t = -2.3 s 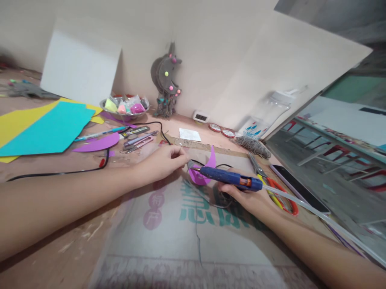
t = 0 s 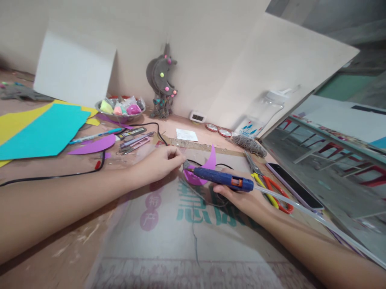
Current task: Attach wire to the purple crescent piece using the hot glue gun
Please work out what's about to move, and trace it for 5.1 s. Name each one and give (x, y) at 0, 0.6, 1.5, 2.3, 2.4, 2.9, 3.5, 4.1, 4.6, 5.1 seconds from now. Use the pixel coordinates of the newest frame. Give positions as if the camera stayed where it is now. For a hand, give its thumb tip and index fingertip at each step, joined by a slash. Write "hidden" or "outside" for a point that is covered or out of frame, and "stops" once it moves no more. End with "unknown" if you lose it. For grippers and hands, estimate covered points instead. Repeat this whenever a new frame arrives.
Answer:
blue hot glue gun: (223, 179) (223, 178) (225, 177) (225, 177) (226, 178) (226, 177) (226, 175) (227, 173) (259, 145) (207, 124)
purple crescent with yarn-wrapped tip: (200, 180) (201, 179) (200, 178) (200, 179) (200, 179) (200, 179) (200, 178) (199, 176) (206, 173) (206, 174)
right hand: (211, 184)/(216, 186) (212, 185)/(216, 186) (215, 182)/(220, 184) (213, 184)/(218, 185) (213, 183)/(219, 185) (214, 184)/(222, 186) (215, 182)/(216, 181) (216, 178)/(218, 180) (249, 151)/(238, 159) (206, 131)/(208, 132)

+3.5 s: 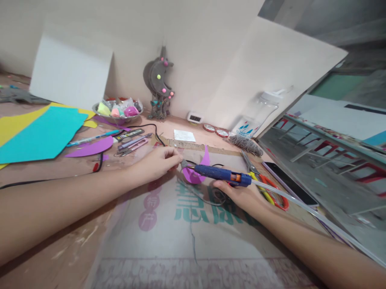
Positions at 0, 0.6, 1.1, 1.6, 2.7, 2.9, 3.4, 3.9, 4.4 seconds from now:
blue hot glue gun: (223, 174) (223, 172) (252, 144) (203, 124) (198, 128) stops
purple crescent with yarn-wrapped tip: (197, 177) (196, 176) (203, 173) (203, 174) (200, 162) (197, 155) (199, 160) (199, 163) (198, 164)
grey yarn strand: (209, 203) (209, 203) (209, 203) (209, 203) (209, 203) (209, 203) (196, 177) (206, 170) (205, 173)
left hand: (184, 159)/(176, 166) (184, 159)/(177, 167) (184, 158)/(179, 165) (183, 159)/(180, 165) (180, 152)/(175, 160) (178, 147)/(173, 156) (180, 151)/(174, 161) stops
right hand: (212, 181)/(213, 180) (213, 178)/(215, 180) (244, 150)/(234, 158) (203, 131)/(205, 133) (219, 137)/(218, 141) (202, 178)/(203, 181) (199, 176)/(197, 186) (213, 184)/(209, 171) (208, 180)/(199, 172)

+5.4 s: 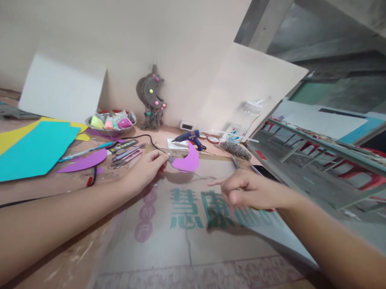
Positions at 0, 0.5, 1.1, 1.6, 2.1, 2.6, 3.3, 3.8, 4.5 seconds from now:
purple crescent with yarn-wrapped tip: (189, 163) (191, 166) (191, 165) (189, 165) (190, 166) (190, 167) (191, 172) (194, 179) (197, 190)
grey yarn strand: (203, 178) (205, 178) (205, 178) (194, 177) (178, 196) (176, 199) (196, 189) (188, 188) (207, 173)
left hand: (169, 156)/(166, 165) (171, 158)/(168, 166) (171, 157)/(168, 165) (172, 159)/(167, 169) (174, 160)/(168, 168) (173, 160)/(168, 169) (174, 164)/(168, 172) (177, 171)/(174, 177) (180, 174)/(174, 181)
right hand: (225, 198)/(237, 213) (230, 194)/(213, 221) (220, 188)/(199, 210) (195, 184)/(201, 181) (188, 187)/(188, 182) (184, 198)/(183, 199) (205, 187)/(208, 194) (196, 188)/(187, 190) (215, 166)/(212, 171)

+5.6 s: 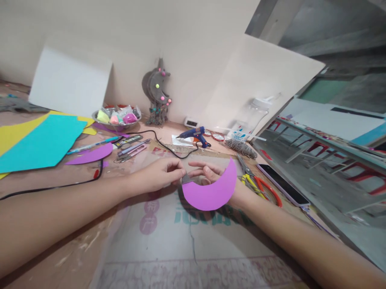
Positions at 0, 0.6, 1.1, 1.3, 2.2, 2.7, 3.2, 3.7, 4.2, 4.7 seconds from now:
purple crescent with yarn-wrapped tip: (212, 194) (211, 196) (212, 193) (207, 170) (211, 170) (210, 171) (210, 171) (209, 171) (209, 171) (214, 167)
grey yarn strand: (193, 175) (191, 181) (192, 178) (190, 165) (193, 172) (193, 173) (194, 172) (193, 172) (193, 172) (192, 169)
left hand: (186, 173)/(180, 179) (185, 175)/(180, 182) (186, 174)/(180, 180) (182, 162)/(176, 170) (191, 178)/(190, 179) (188, 178)/(187, 184) (187, 176)/(184, 183) (188, 176)/(186, 181) (187, 174)/(184, 183) (187, 172)/(181, 180)
right hand: (203, 170)/(191, 164) (192, 179)/(194, 182) (195, 175)/(192, 176) (211, 164)/(203, 168) (200, 175)/(203, 186) (199, 177)/(201, 187) (199, 177)/(201, 187) (199, 176)/(201, 187) (198, 176)/(201, 188) (200, 171)/(205, 186)

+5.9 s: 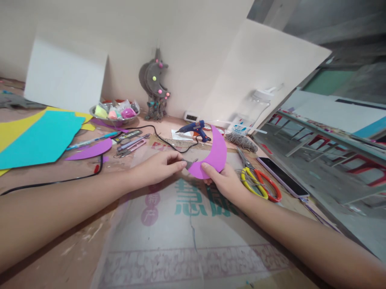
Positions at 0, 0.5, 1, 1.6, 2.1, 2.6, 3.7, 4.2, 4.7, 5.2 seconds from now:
purple crescent with yarn-wrapped tip: (214, 161) (214, 162) (211, 175) (213, 187) (213, 183) (211, 171) (208, 191) (206, 187) (204, 171) (201, 171)
grey yarn strand: (192, 161) (192, 162) (191, 165) (192, 173) (192, 171) (192, 161) (198, 173) (202, 166) (208, 184) (216, 206)
left hand: (187, 164)/(184, 170) (187, 167)/(185, 171) (186, 166)/(180, 172) (188, 174)/(180, 178) (187, 171)/(183, 176) (188, 162)/(183, 166) (187, 165)/(185, 168) (185, 163)/(183, 167) (182, 156)/(181, 159) (181, 154)/(180, 159)
right hand: (201, 164)/(205, 177) (201, 163)/(205, 178) (202, 165)/(197, 155) (195, 170)/(194, 173) (196, 167)/(194, 171) (201, 167)/(195, 165) (205, 171)/(203, 176) (210, 165)/(213, 171) unknown

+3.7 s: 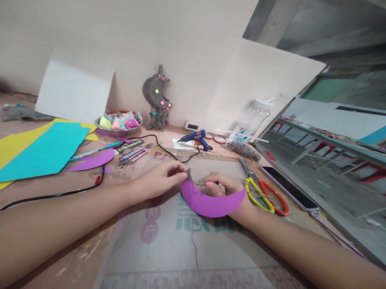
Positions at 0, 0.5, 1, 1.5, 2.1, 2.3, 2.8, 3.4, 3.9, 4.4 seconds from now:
blue hot glue gun: (196, 138) (196, 138) (196, 138) (196, 138) (196, 138) (195, 140) (227, 135) (230, 175) (224, 179) (223, 179)
purple crescent with yarn-wrapped tip: (210, 205) (207, 200) (205, 183) (203, 183) (204, 180) (204, 180) (199, 172) (199, 174) (197, 178) (196, 178)
grey yarn strand: (198, 186) (203, 178) (210, 198) (218, 222) stops
left hand: (188, 176)/(186, 179) (186, 174)/(184, 179) (182, 167)/(181, 171) (182, 165)/(181, 170) (182, 165)/(181, 169) (183, 165)/(181, 170) (181, 161)/(177, 168) (181, 165)/(179, 170) stops
right hand: (206, 183)/(204, 188) (212, 177)/(215, 183) unknown

